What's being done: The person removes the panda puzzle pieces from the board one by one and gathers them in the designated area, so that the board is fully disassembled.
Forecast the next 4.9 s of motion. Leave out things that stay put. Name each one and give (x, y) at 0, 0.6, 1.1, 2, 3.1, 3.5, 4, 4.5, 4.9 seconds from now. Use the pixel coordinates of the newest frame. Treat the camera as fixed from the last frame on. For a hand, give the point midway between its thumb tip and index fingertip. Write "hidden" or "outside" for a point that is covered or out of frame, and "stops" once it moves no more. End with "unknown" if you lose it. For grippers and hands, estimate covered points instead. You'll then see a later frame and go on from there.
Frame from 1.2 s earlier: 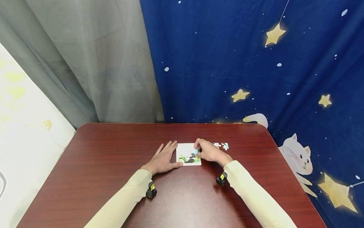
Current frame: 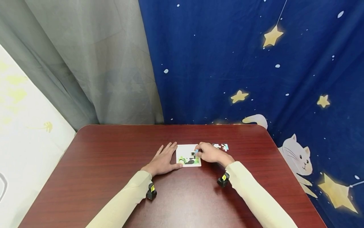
blue and black panda puzzle edge piece: (196, 153) (205, 150) (218, 153) (228, 154) hidden hidden (227, 156) stops
right hand: (193, 156) (205, 152) (217, 153) (228, 155) (211, 150) (197, 150) (181, 159) stops

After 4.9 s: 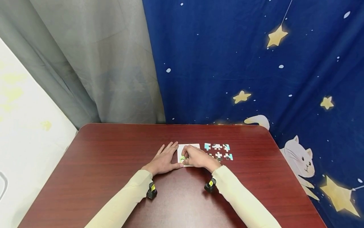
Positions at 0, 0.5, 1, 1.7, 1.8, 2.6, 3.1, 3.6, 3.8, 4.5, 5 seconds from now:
yellow-green puzzle corner piece: (183, 160) (183, 160) (184, 160) (191, 162) (195, 165) (211, 168) stops
right hand: (180, 160) (181, 158) (182, 157) (191, 160) (195, 162) (209, 164) (204, 158) (193, 160) (191, 161) stops

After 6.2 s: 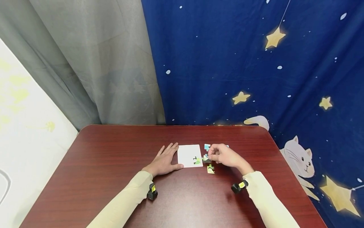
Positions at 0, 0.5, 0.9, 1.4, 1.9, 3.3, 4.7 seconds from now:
black panda body puzzle piece: (207, 160) (221, 166) (222, 168) stops
green and white puzzle corner piece: (197, 161) (197, 161) (197, 161) (197, 161) (197, 161) (200, 161) (235, 169)
right hand: (207, 158) (221, 164) (223, 166) (218, 160) (201, 159) (197, 157) (232, 165)

